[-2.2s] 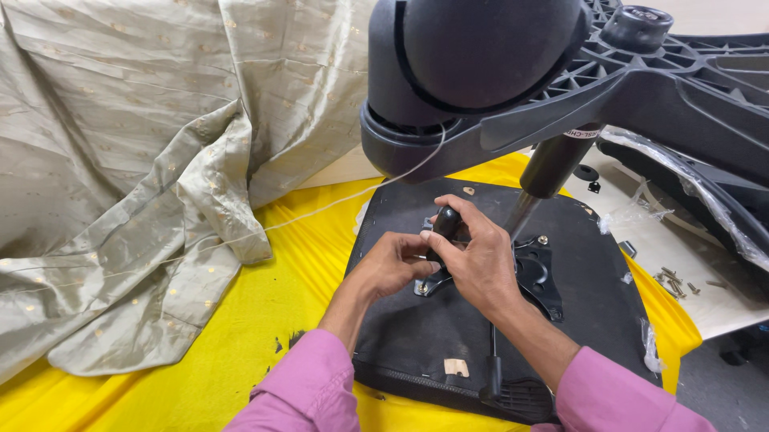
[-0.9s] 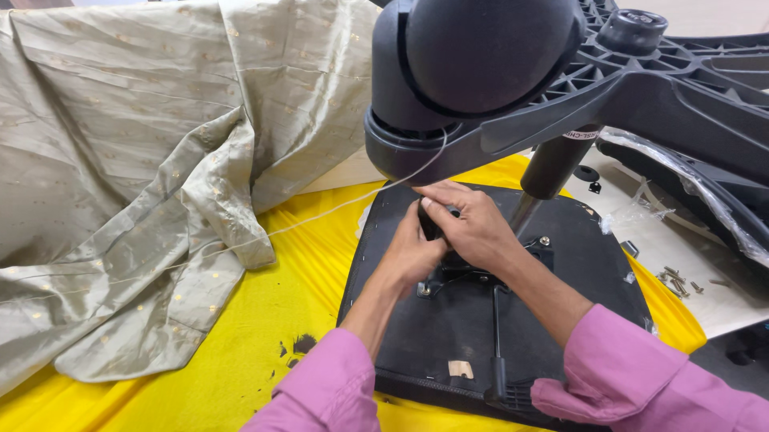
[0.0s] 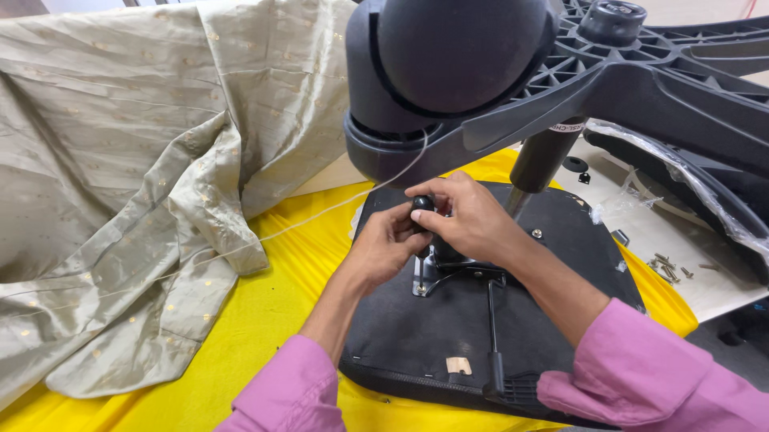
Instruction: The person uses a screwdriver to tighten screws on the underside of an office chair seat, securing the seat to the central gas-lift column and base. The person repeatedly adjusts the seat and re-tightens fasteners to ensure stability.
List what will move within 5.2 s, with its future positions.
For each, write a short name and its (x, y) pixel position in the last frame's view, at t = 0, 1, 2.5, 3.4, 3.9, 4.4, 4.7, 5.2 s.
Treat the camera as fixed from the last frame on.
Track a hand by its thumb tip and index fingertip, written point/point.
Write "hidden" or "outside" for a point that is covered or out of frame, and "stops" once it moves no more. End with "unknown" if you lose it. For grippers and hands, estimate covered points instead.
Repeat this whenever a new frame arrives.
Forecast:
black-handled screwdriver: (423, 218) (425, 213) (416, 224) (410, 220) (407, 217) (433, 225) (446, 229) hidden
left hand: (433, 237)/(441, 210) (437, 246)/(429, 233) (443, 221)/(441, 199) (457, 247)/(442, 211) (424, 208)/(429, 200) (430, 174)/(451, 174) (407, 207)/(444, 209) (431, 156)/(441, 166)
right hand: (414, 214)/(412, 192) (415, 204)/(420, 188) (393, 184)/(392, 187) (417, 174)/(430, 177) (380, 214)/(409, 189) (435, 187)/(420, 172) (480, 155)/(466, 156) (442, 178)/(443, 187)

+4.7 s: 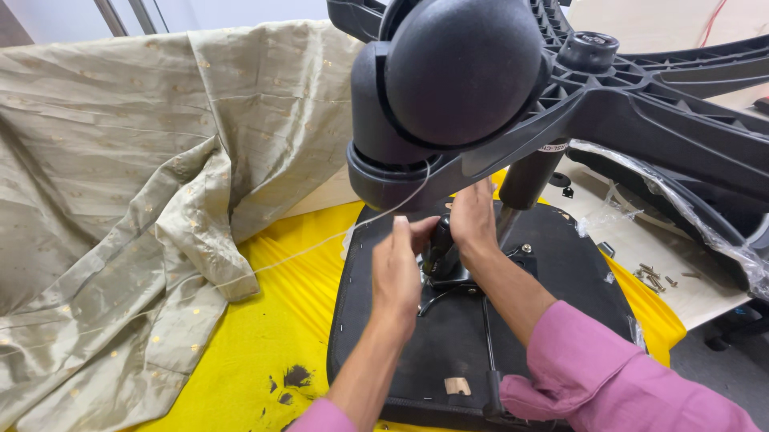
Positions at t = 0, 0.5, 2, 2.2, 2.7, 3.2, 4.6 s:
black-handled screwdriver: (439, 244) hidden (430, 225) (432, 243) (443, 236) (440, 249) (456, 279)
left hand: (399, 223)/(436, 225) (421, 172)/(431, 181) (439, 240)/(425, 214) (428, 254)/(437, 217) (445, 248)/(431, 209) (430, 230)/(427, 203) (406, 310)/(407, 290)
right hand: (469, 171)/(455, 171) (433, 194)/(433, 202) (445, 173)/(432, 187) (444, 197)/(430, 204) (490, 157)/(460, 176) (451, 205)/(434, 203) (431, 276)/(439, 295)

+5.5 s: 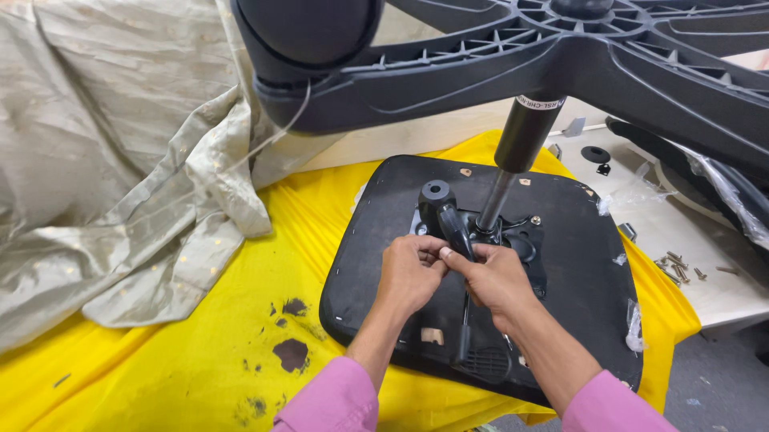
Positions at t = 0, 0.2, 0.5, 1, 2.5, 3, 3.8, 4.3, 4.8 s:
black-handled screwdriver: (464, 252) (515, 272) (612, 302) (658, 314) (588, 234) (524, 188) (543, 197) (565, 220) (538, 249)
five-star wheeled chair base with column: (579, 22) (579, 22) (579, 22) (579, 22) (489, 32) (524, 33) (519, 14) stops
silver screw: (440, 253) (484, 257) (579, 283) (622, 291) hidden hidden hidden hidden hidden
left hand: (449, 258)/(449, 250) (485, 262)/(494, 256) (579, 293)/(584, 288) (619, 289)/(619, 288) (503, 129)/(475, 127) (511, 123)/(478, 136) (489, 119)/(468, 138) stops
right hand: (446, 253)/(451, 266) (492, 253)/(491, 271) (586, 283)/(581, 297) (633, 299)/(626, 305) (565, 219)/(570, 233) (510, 192)/(523, 212) (535, 185)/(528, 208) (581, 209)/(576, 215) (554, 256)/(559, 248)

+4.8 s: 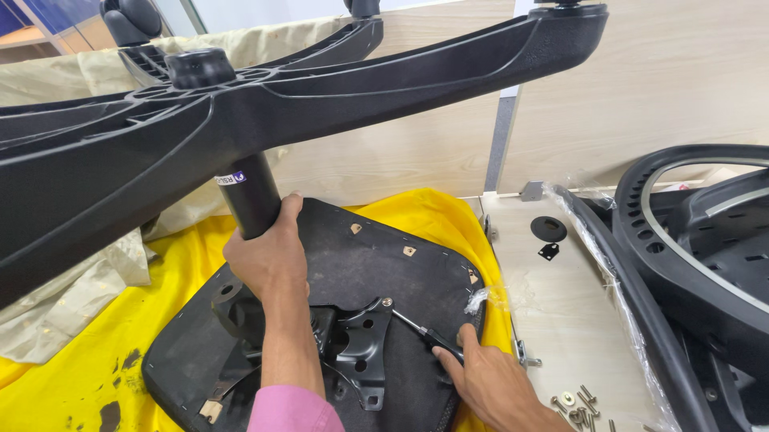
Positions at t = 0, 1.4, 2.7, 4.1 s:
black-handled screwdriver: (433, 340) (424, 314) (426, 268) (430, 317)
five-star wheeled chair base with column: (204, 94) (171, 116) (203, 149) (131, 155)
silver screw with washer: (387, 302) (387, 302) (387, 302) (370, 289)
left hand: (296, 193)/(286, 208) (285, 199)/(280, 218) (297, 216)/(270, 222) (369, 290)/(358, 288)
right hand: (443, 355)/(466, 344) (430, 330)/(455, 320) (436, 270)/(448, 291) (438, 319)/(445, 342)

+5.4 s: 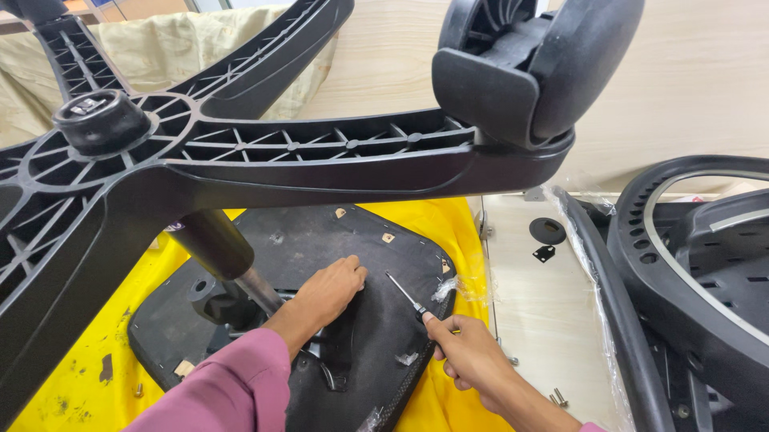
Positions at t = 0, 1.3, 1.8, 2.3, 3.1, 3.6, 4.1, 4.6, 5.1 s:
black-handled screwdriver: (423, 312) (431, 304) (437, 300) (445, 300) (449, 300) (421, 319) (430, 319) (428, 319) (422, 320)
left hand: (358, 284)/(358, 280) (357, 292)/(339, 287) (350, 291)/(341, 287) (340, 292)/(332, 287) (344, 289)/(327, 286) (342, 291)/(327, 286) (340, 291)/(326, 285) (337, 295)/(324, 290) (347, 288)/(333, 295)
right hand: (425, 318)/(432, 342) (436, 312)/(440, 338) (443, 309)/(447, 334) (453, 311)/(453, 335) (455, 312)/(454, 338) (421, 331)/(427, 356) (428, 328)/(431, 357) (428, 329)/(430, 354) (419, 328)/(424, 356)

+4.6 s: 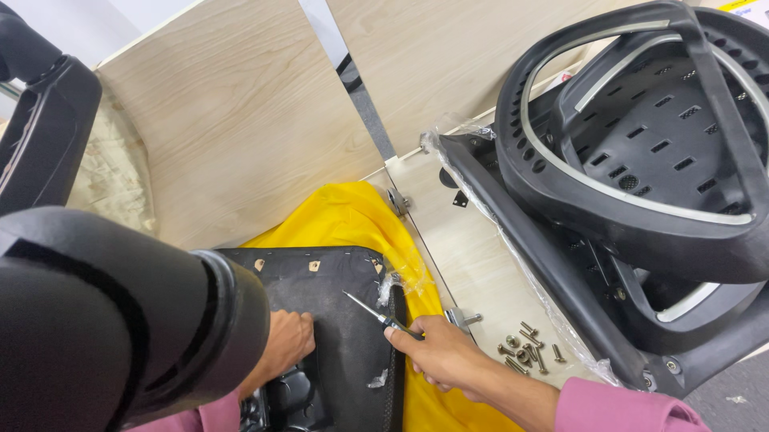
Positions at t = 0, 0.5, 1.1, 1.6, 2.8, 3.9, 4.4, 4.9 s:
black-handled screwdriver: (388, 322) (383, 325) (380, 331) (379, 335) (381, 329) (332, 289) (339, 261) (325, 258)
five-star wheeled chair base with column: (78, 306) (78, 306) (78, 306) (78, 306) (78, 306) outside outside outside
silver screw with washer: hidden hidden (309, 328) hidden (308, 337) (341, 313) (358, 295) (346, 294)
left hand: (316, 334)/(302, 335) (318, 324)/(311, 337) (302, 327)/(296, 332) (312, 335)/(300, 333) (307, 331)/(297, 329) (197, 299)/(221, 314) (221, 280)/(238, 293) (226, 278)/(250, 284)
right hand: (388, 333)/(409, 351) (381, 336)/(403, 356) (379, 342)/(402, 361) (379, 346)/(404, 364) (381, 339)/(401, 351) (333, 302)/(345, 283) (355, 296)/(364, 287) (345, 292)/(354, 290)

